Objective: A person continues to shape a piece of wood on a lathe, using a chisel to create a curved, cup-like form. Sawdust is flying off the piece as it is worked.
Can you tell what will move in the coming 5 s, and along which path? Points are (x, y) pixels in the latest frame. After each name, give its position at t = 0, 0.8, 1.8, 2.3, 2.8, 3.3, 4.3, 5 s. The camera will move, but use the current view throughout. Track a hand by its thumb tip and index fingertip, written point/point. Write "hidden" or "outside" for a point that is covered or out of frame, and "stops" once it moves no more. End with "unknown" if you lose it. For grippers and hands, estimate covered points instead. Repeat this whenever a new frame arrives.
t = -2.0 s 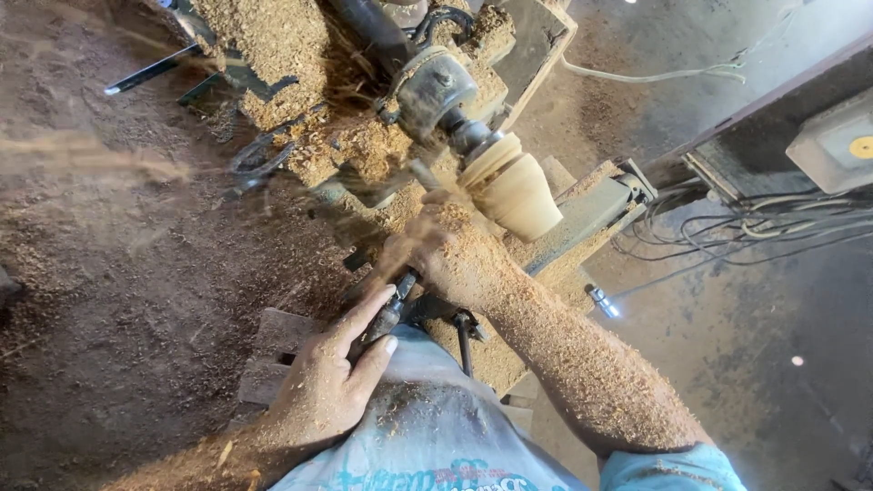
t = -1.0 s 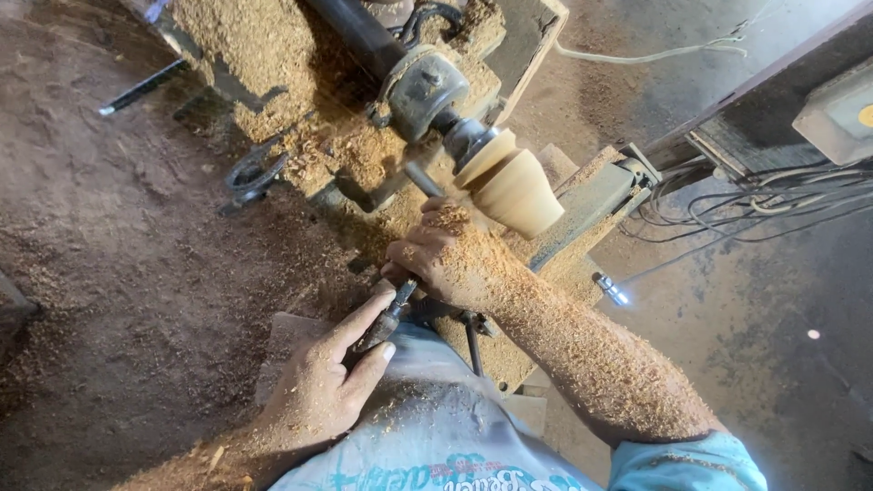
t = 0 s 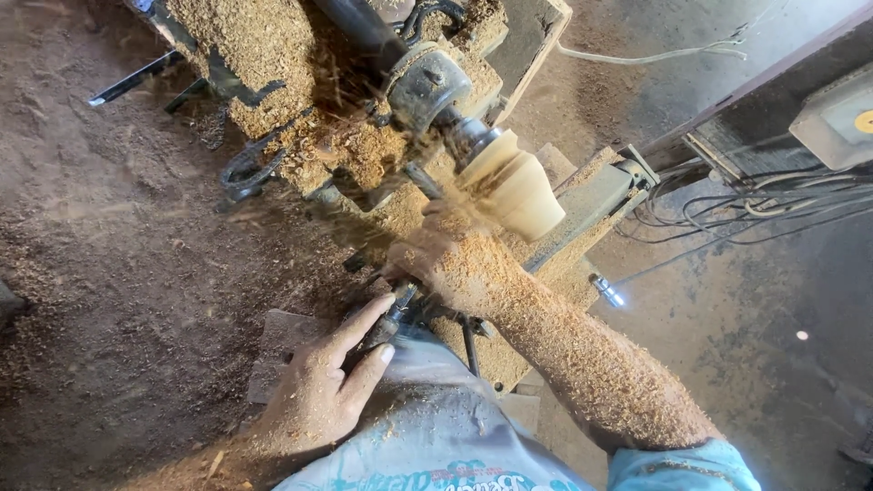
dark-handled metal woodturning chisel: (405, 296) (403, 297) (407, 301) (416, 307) (412, 313) (406, 310) (400, 306) (395, 305)
left hand: (384, 351)/(390, 294) (383, 353)/(387, 296) (392, 357)/(401, 298) (391, 367)/(401, 307) (386, 373)/(397, 314) (382, 369)/(392, 311) (381, 359)/(388, 301) (379, 363)/(385, 307)
right hand: (497, 218)/(451, 216) (488, 220)/(453, 208) (497, 223)/(449, 226) (465, 236)/(467, 260) (471, 233)/(476, 241) (477, 232)/(462, 240) (470, 226)/(446, 223) (436, 207)/(438, 222)

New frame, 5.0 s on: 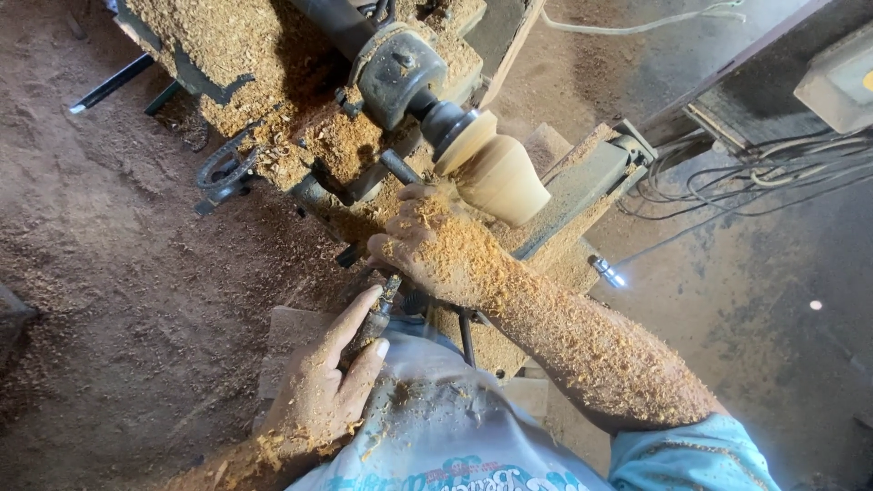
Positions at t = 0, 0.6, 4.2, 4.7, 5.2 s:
right hand: (426, 186)/(427, 201) (473, 217)/(439, 204) (452, 224)/(444, 227) (433, 207)/(429, 203) (469, 223)/(439, 189)

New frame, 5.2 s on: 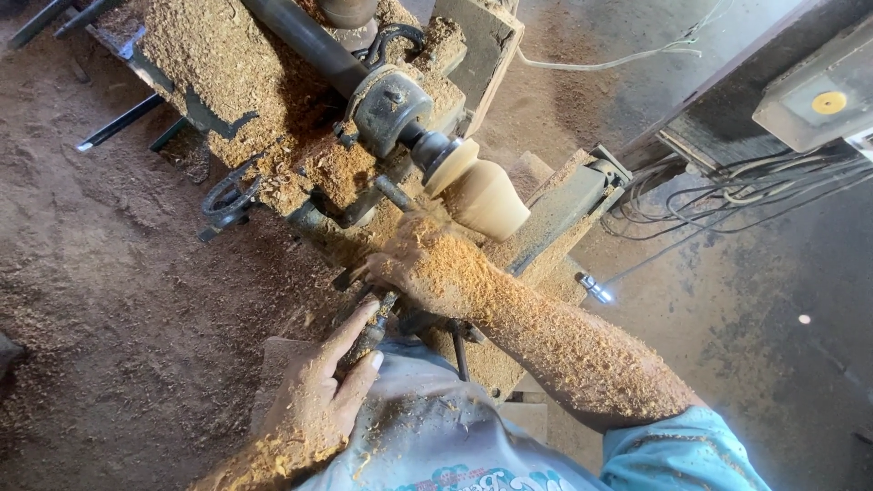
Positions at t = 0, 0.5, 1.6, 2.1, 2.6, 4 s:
dark-handled metal woodturning chisel: (387, 303) (385, 301) (384, 298) (381, 308) (383, 316) (381, 323)
left hand: (373, 358)/(380, 305) (374, 355)/(375, 299) (373, 354)/(370, 300) (371, 364)/(371, 310) (366, 374)/(370, 321) (360, 378)/(370, 322)
right hand: (457, 246)/(429, 216) (429, 210)/(422, 215) (411, 218)/(414, 213) (397, 240)/(408, 247) (368, 270)/(400, 283) (378, 281)/(393, 286)

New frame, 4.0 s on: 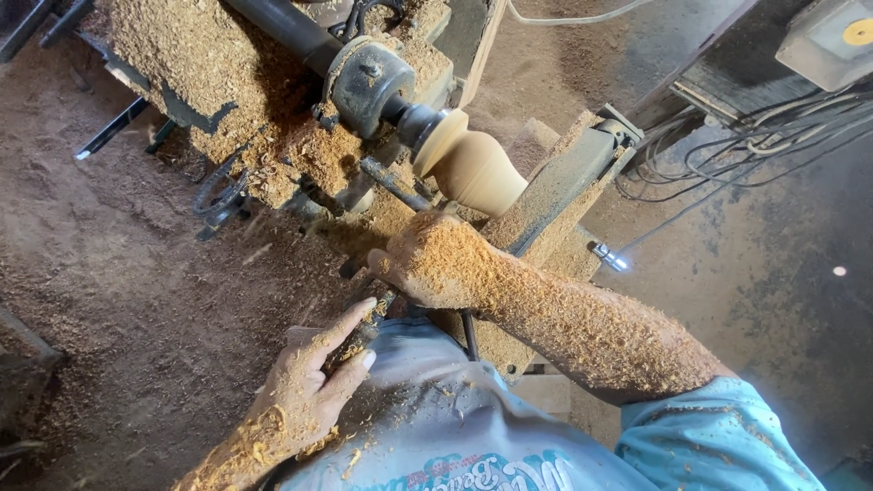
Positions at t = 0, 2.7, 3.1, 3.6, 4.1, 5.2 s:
right hand: (376, 259)/(393, 263) (372, 256)/(365, 247) (384, 261)/(379, 254) stops

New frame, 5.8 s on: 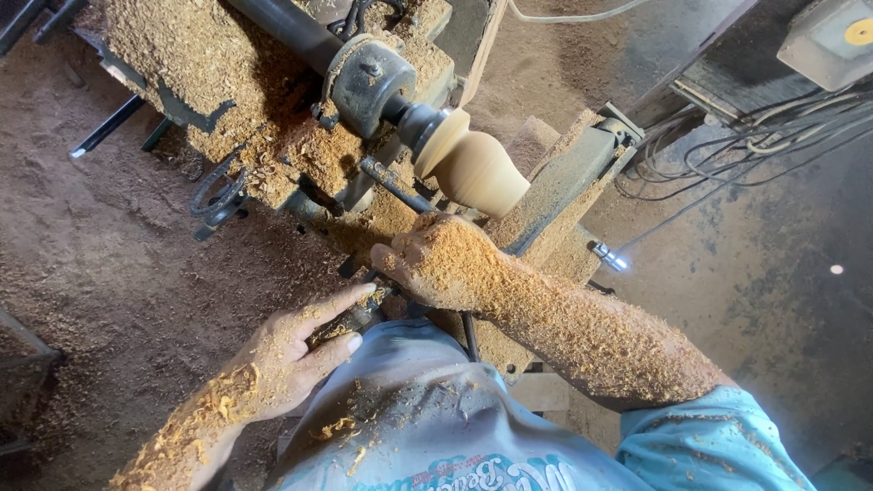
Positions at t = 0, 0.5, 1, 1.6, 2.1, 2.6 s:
dark-handled metal woodturning chisel: (379, 293) (381, 291) (384, 281) (387, 290) (386, 295) (356, 303)
left hand: (350, 341)/(369, 286) (356, 341)/(370, 286) (376, 338)/(375, 280) (382, 345)/(385, 284) (380, 351)/(383, 287) (357, 373)/(342, 315)
right hand: (392, 255)/(380, 251) (390, 254)/(375, 250) (412, 193)/(422, 201) (414, 198)/(411, 195) (394, 190)/(413, 206) (364, 274)/(339, 253)

